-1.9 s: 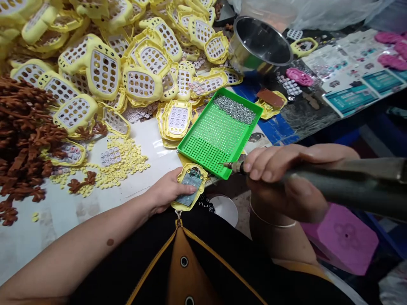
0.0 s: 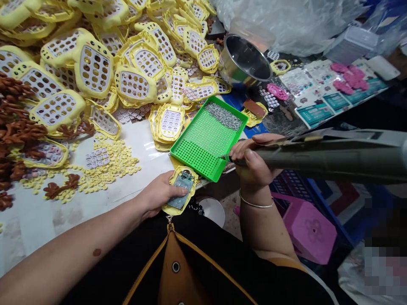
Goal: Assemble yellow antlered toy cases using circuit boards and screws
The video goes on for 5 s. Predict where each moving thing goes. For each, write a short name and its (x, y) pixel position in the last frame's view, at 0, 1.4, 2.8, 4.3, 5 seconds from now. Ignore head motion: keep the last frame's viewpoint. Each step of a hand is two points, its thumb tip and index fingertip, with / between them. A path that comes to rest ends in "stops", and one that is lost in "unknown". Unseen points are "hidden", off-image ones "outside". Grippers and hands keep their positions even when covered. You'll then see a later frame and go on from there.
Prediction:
yellow toy case back with circuit board: (180, 190) (162, 179) (162, 178) (162, 178) (152, 187)
electric screwdriver: (318, 158) (250, 221) (249, 232) (242, 228) (259, 267)
left hand: (193, 192)/(187, 182) (173, 177)/(167, 166) (171, 176)/(166, 165) (172, 176)/(165, 164) (162, 187)/(158, 173)
right hand: (246, 153)/(257, 140) (199, 218)/(203, 201) (195, 220)/(201, 208) (182, 215)/(188, 208) (232, 215)/(227, 187)

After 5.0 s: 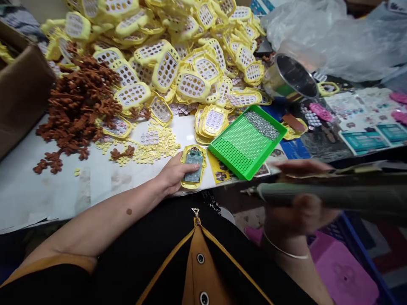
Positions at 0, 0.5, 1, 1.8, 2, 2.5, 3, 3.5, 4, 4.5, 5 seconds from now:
yellow toy case back with circuit board: (193, 166) (128, 196) (86, 199) (121, 193) (121, 196) (125, 196) (134, 186) (137, 183) (139, 183) (128, 173) (138, 160)
electric screwdriver: (331, 197) (285, 205) (251, 211) stops
yellow keypad front cover: (214, 121) (214, 121) (214, 121) (214, 121) (214, 121) (214, 121) (214, 121) (214, 121) (214, 121) (213, 121) (169, 154)
brown plastic antler: (116, 154) (116, 154) (113, 159) (121, 163) (125, 166) (135, 164) (144, 157) (146, 160) (136, 153) (126, 145) (139, 126)
brown plastic antler: (129, 152) (129, 152) (125, 157) (136, 165) (141, 168) (151, 169) (156, 163) (145, 156) (150, 158) (145, 147) (160, 132)
left hand: (204, 167)/(199, 156) (134, 200)/(140, 183) (88, 200)/(98, 184) (126, 193)/(129, 180) (125, 196)/(132, 181) (132, 196)/(139, 181) (142, 185)/(145, 174) (143, 185)/(147, 175) (147, 187)/(148, 178) (136, 172)/(137, 164) (146, 158)/(151, 149)
right hand: (288, 183)/(287, 162) (158, 169)/(154, 166) (125, 158)/(126, 153) (126, 171)/(133, 165) (130, 174)/(137, 170) (140, 173)/(148, 170) (147, 164)/(153, 161) (137, 157)/(143, 155) (141, 160)/(148, 159) (201, 134)/(202, 137) (172, 170)/(166, 170)

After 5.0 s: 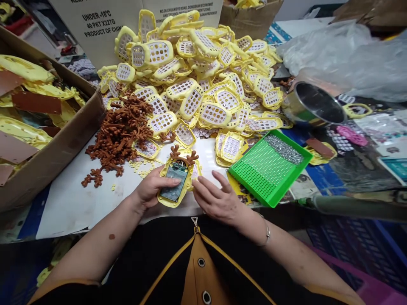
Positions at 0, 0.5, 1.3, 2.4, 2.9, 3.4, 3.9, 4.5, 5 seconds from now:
yellow toy case back with circuit board: (174, 182) (166, 195) (171, 193) (170, 175) (175, 170) (182, 176) (179, 184) (181, 188) (182, 182)
yellow keypad front cover: (195, 175) (189, 183) (195, 178) (182, 175) (178, 171) (186, 179) (185, 181) (184, 184) (184, 179)
brown plastic antler: (175, 152) (173, 164) (172, 155) (168, 149) (181, 150) (187, 152) (165, 163) (168, 172) (164, 166)
brown plastic antler: (191, 158) (190, 177) (189, 164) (176, 150) (181, 159) (189, 159) (180, 166) (185, 173) (171, 168)
left hand: (182, 182)/(183, 172) (174, 200)/(181, 188) (174, 193)/(187, 179) (170, 159)/(168, 149) (185, 169)/(178, 150) (184, 172)/(185, 155) (179, 176)/(178, 169) (185, 186)/(183, 170) (180, 179)/(181, 170)
right hand: (200, 192)/(194, 192) (199, 188)/(180, 181) (207, 185)/(184, 180) (178, 188)/(175, 175) (174, 195)/(177, 177) (177, 199)/(177, 178) (183, 197)/(176, 190) (183, 192)/(180, 186) (187, 192)/(180, 180)

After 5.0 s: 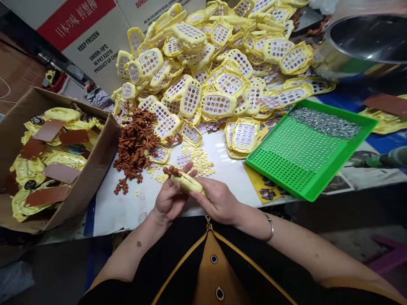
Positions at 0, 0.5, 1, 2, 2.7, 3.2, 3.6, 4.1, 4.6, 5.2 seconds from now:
yellow toy case back with circuit board: (187, 184) (190, 184) (197, 192) (198, 194) (196, 201) (211, 186) (241, 182) (250, 186) (250, 184) (249, 197)
electric screwdriver: (389, 158) (389, 158) (389, 158) (389, 158) (389, 158) (389, 158) hidden outside outside outside
yellow keypad front cover: (190, 180) (192, 180) (198, 188) (197, 190) (195, 198) hidden hidden hidden hidden hidden
brown plastic antler: (167, 171) (177, 176) hidden hidden hidden (216, 164) (234, 152) (235, 162) (234, 161) (237, 170)
brown plastic antler: (174, 172) (193, 174) (208, 186) hidden hidden (237, 177) (255, 155) (255, 162) (252, 158) (255, 170)
left hand: (182, 182)/(186, 172) (196, 187)/(193, 173) (198, 197)/(204, 185) (190, 200)/(195, 189) (192, 205)/(198, 195) (214, 200)/(213, 181) (251, 187)/(252, 175) (257, 187)/(255, 176) (256, 182)/(257, 175) (262, 193)/(258, 182)
right hand: (193, 193)/(186, 182) (199, 190)/(189, 179) (199, 193)/(202, 187) (203, 198)/(200, 184) (199, 199)/(197, 196) unknown

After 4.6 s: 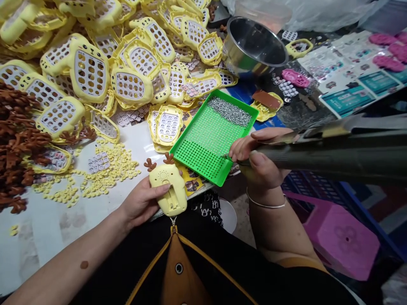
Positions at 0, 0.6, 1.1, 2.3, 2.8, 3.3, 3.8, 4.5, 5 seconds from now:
yellow toy case back with circuit board: (169, 188) (167, 203) (166, 204) (167, 201) (167, 200) (166, 203) (164, 208) (163, 210) (165, 187)
electric screwdriver: (321, 155) (257, 219) (235, 215) hidden (327, 160) (311, 170) (219, 229) (245, 232) (346, 180)
brown plastic antler: (150, 164) (154, 174) (153, 174) (155, 171) (155, 170) (154, 173) (158, 176) (159, 176) (147, 161)
brown plastic antler: (169, 158) (172, 171) (171, 172) (173, 169) (173, 168) (172, 171) (173, 178) (168, 164) (166, 156)
left hand: (172, 186)/(177, 175) (176, 197)/(178, 182) (174, 199)/(177, 184) (175, 194)/(175, 181) (176, 193)/(173, 180) (173, 200)/(175, 184) (175, 207)/(176, 191) (173, 208)/(173, 196) (170, 188)/(166, 167)
right hand: (251, 154)/(252, 139) (216, 233)/(209, 202) (207, 220)/(202, 196) (251, 232)/(250, 206) (253, 156)/(259, 140) (255, 161)/(259, 150) (166, 244)/(156, 219) (149, 251)/(156, 239) (262, 162)/(277, 146)

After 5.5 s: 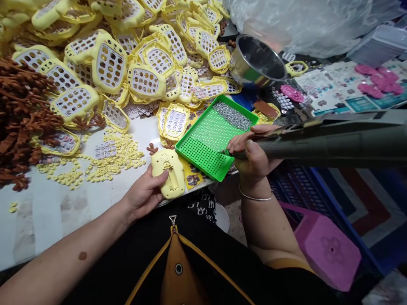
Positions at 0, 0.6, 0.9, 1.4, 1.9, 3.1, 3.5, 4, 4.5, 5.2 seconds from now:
yellow toy case back with circuit board: (169, 173) (166, 173) (166, 173) (165, 172) (167, 171) (165, 171) (164, 170) (162, 172) (96, 233) outside
electric screwdriver: (318, 146) (268, 216) (262, 218) (289, 198) (301, 140) (223, 240) (218, 251) (226, 266) hidden hidden
brown plastic antler: (152, 148) (146, 152) (149, 150) (147, 150) (148, 150) (143, 152) (145, 151) (141, 153) (58, 208) outside
brown plastic antler: (170, 145) (162, 146) (165, 146) (164, 145) (165, 144) (158, 145) (159, 144) (156, 145) (91, 199) outside
left hand: (171, 172)/(168, 157) (169, 171)/(163, 155) (170, 169)/(165, 156) (171, 170)/(163, 156) (171, 170)/(163, 155) (168, 167)/(161, 155) (168, 168)/(161, 156) (167, 170)/(159, 159) (80, 258)/(111, 207) outside
right hand: (247, 144)/(255, 130) (218, 219)/(220, 196) (202, 216)/(202, 205) (262, 203)/(258, 180) (248, 142)/(254, 129) (185, 239)/(178, 216) (164, 237)/(161, 231) (187, 252)/(177, 227) (140, 268)/(143, 215) (42, 304)/(38, 252)

